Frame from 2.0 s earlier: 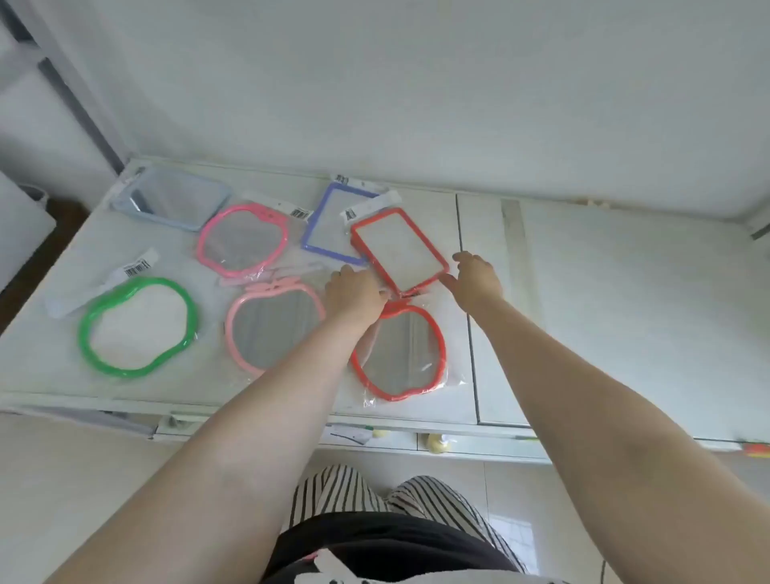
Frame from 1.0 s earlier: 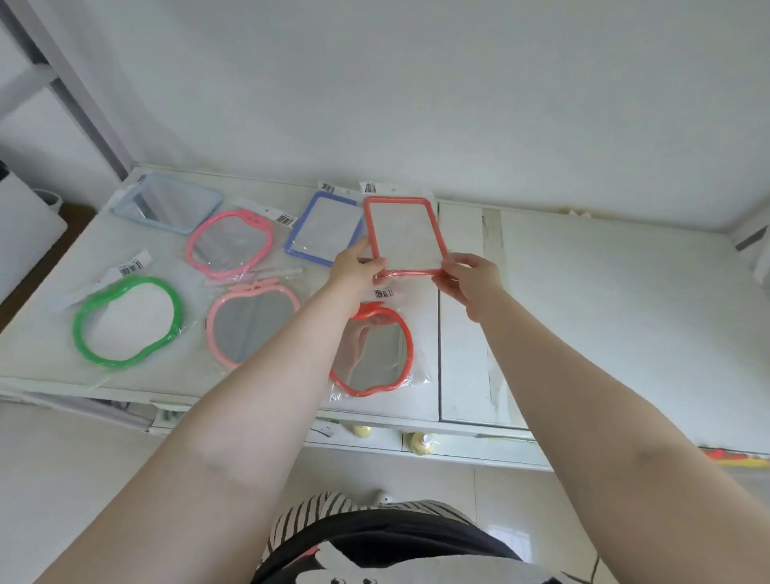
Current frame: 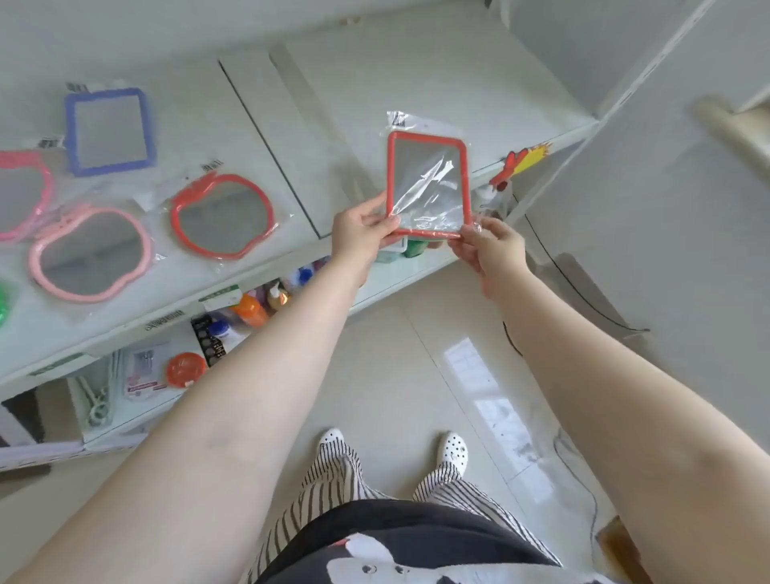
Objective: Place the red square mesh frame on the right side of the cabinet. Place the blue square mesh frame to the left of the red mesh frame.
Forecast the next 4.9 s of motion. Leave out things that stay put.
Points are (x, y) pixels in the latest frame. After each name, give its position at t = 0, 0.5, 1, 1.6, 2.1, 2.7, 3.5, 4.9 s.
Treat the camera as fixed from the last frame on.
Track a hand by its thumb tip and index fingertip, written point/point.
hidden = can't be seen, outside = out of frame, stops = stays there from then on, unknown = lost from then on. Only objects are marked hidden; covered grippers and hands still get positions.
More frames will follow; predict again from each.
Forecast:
red rectangular frame: (428, 184) (573, 204) (580, 140) (552, 55) (513, 43) (486, 43) (495, 36) (485, 43)
left hand: (398, 226)/(386, 197) (549, 241)/(528, 217) (565, 172)/(541, 153) (548, 78)/(526, 66) (520, 70)/(498, 55) (493, 59)/(481, 49) (505, 46)/(483, 38) (352, 293)/(324, 269)
right hand: (464, 230)/(465, 223) (610, 244)/(606, 235) (617, 175)/(613, 170) (592, 77)/(587, 72) (553, 53)/(546, 51) (520, 50)/(515, 48) (530, 39)/(527, 36) (392, 260)/(366, 248)

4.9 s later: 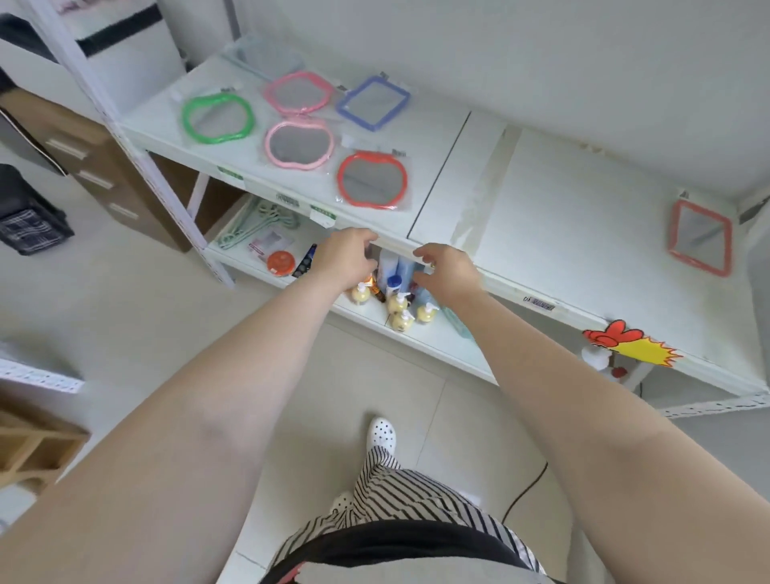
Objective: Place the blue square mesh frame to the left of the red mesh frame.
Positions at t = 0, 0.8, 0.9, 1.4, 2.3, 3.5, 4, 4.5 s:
blue rectangular frame: (373, 102) (373, 102) (373, 102) (373, 102) (392, 119) (346, 174) (367, 303) (455, 443)
left hand: (371, 261)/(374, 236) (275, 153)/(278, 133) (266, 142)/(274, 125) (276, 101)/(289, 94) (344, 96)/(341, 101) (250, 151)/(272, 136) (270, 276)/(302, 260) (370, 438)/(404, 409)
right hand: (420, 274)/(414, 253) (323, 158)/(322, 144) (314, 151)/(316, 136) (327, 126)/(335, 117) (374, 116)/(376, 126) (289, 176)/(311, 178) (300, 328)/(329, 336) (396, 520)/(430, 519)

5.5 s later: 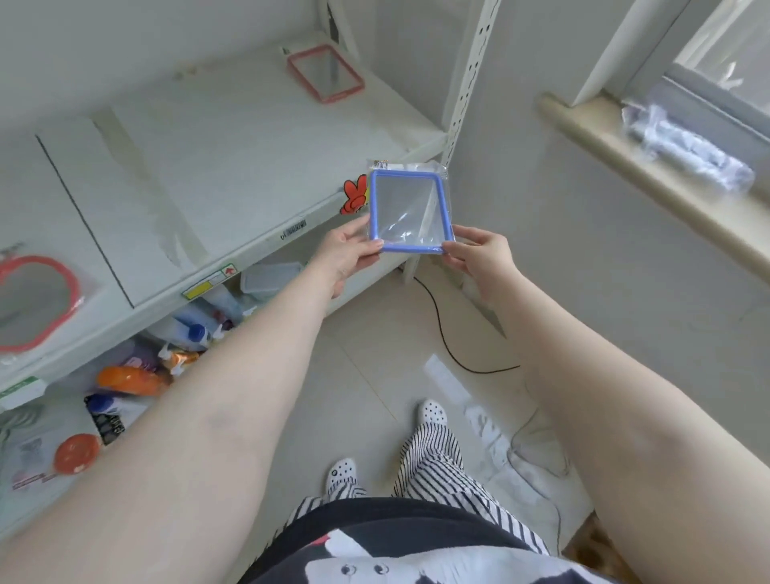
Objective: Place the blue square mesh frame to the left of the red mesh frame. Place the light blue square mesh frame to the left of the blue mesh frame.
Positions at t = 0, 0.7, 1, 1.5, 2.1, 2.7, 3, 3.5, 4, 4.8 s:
blue rectangular frame: (410, 211) (351, 130) (319, 110) (285, 92) (272, 90) stops
left hand: (382, 247)/(372, 217) (349, 166)/(323, 149) (317, 143)/(295, 131) (285, 119)/(263, 112) (267, 114)/(250, 107) (293, 111)/(253, 101) (292, 112)/(253, 100) (283, 98)/(259, 78) (290, 132)/(285, 114) (287, 302)/(269, 282)
right hand: (442, 248)/(450, 231) (395, 149)/(392, 137) (360, 120)/(357, 112) (320, 97)/(319, 90) (312, 96)/(305, 92) (325, 91)/(340, 67) (325, 92)/(340, 69) (320, 79)/(326, 62) (326, 125)/(317, 112) (312, 270)/(297, 257)

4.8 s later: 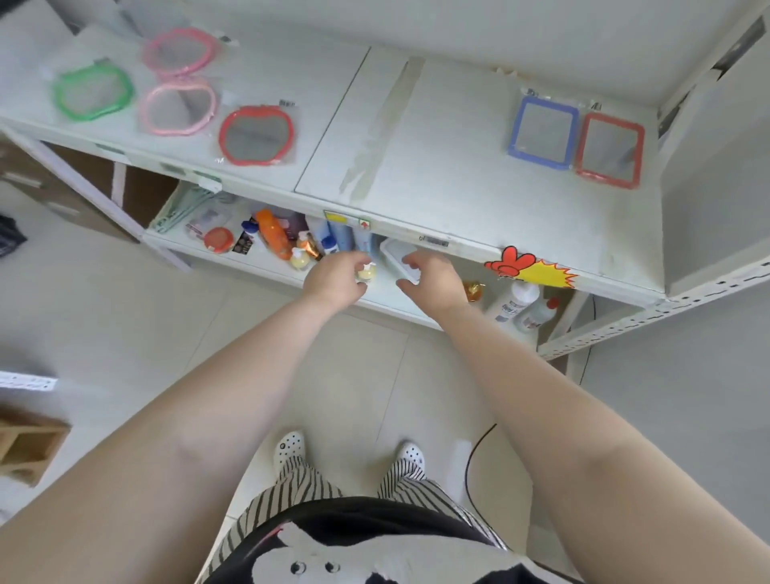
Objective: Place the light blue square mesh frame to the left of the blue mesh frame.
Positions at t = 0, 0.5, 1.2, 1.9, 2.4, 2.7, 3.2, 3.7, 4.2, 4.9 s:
light blue rectangular frame: (150, 17) (150, 17) (150, 17) (150, 17) (150, 17) (150, 17) (150, 21) outside (107, 1) (115, 109)
left hand: (361, 282)/(368, 258) (164, 295)/(175, 269) (72, 181)/(80, 155) (16, 80)/(28, 57) (32, 28)/(41, 18) (67, 13)/(63, 5) (97, 10)/(98, 18) outside outside (33, 98)/(73, 80)
right hand: (401, 280)/(406, 261) (221, 292)/(232, 269) (128, 179)/(131, 161) (76, 91)/(90, 76) (87, 41)/(105, 31) (113, 22)/(135, 16) (141, 30)/(167, 35) (115, 1)/(143, 1) outside (62, 124)/(95, 123)

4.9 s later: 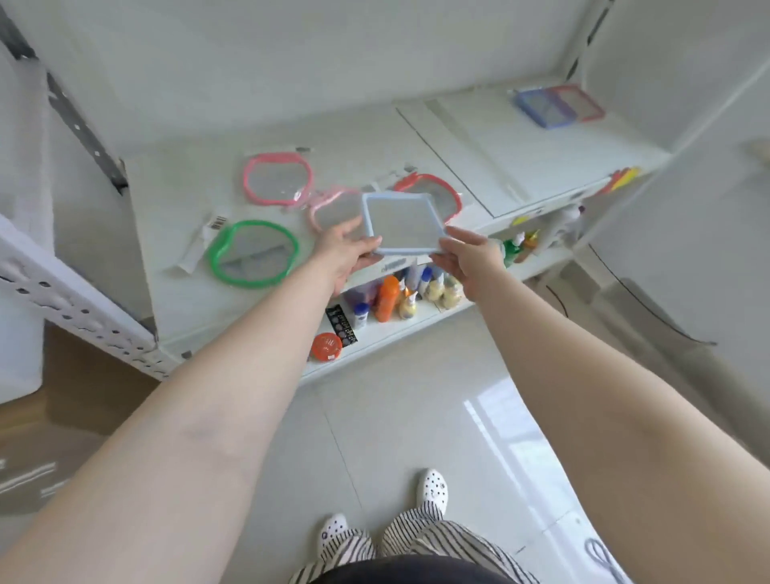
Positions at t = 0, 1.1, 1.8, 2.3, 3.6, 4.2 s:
light blue rectangular frame: (404, 223) (641, 199) (643, 141) (606, 117) (513, 118) (512, 117)
left hand: (381, 245)/(363, 220) (628, 212)/(612, 197) (638, 149)/(615, 141) (606, 119)/(594, 116) (519, 125)/(492, 109) (531, 133)/(497, 112)
right hand: (439, 243)/(442, 231) (676, 224)/(674, 216) (677, 158)/(673, 151) (645, 121)/(636, 117) (555, 116)/(545, 120) (556, 120)/(561, 122)

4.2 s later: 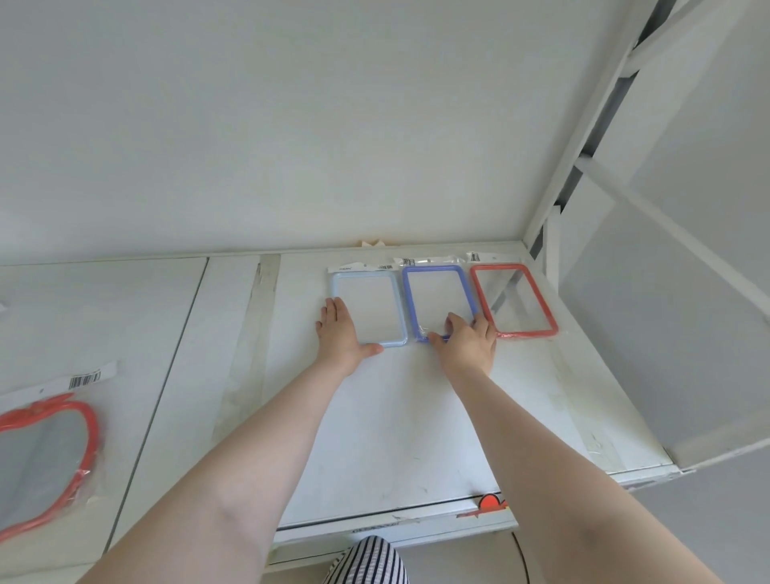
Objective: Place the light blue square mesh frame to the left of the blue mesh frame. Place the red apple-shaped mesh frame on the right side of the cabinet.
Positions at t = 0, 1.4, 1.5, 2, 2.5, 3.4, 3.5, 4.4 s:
red apple-shaped frame: (34, 465) (34, 465) (34, 465) (34, 465) (34, 465) (23, 491) outside outside
left hand: (380, 345)/(331, 299) (249, 508)/(258, 457) (204, 537)/(215, 479) outside outside outside outside outside
right hand: (434, 332)/(449, 336) (320, 496)/(313, 453) (287, 520)/(280, 477) outside outside outside/(72, 501) outside/(22, 551) outside

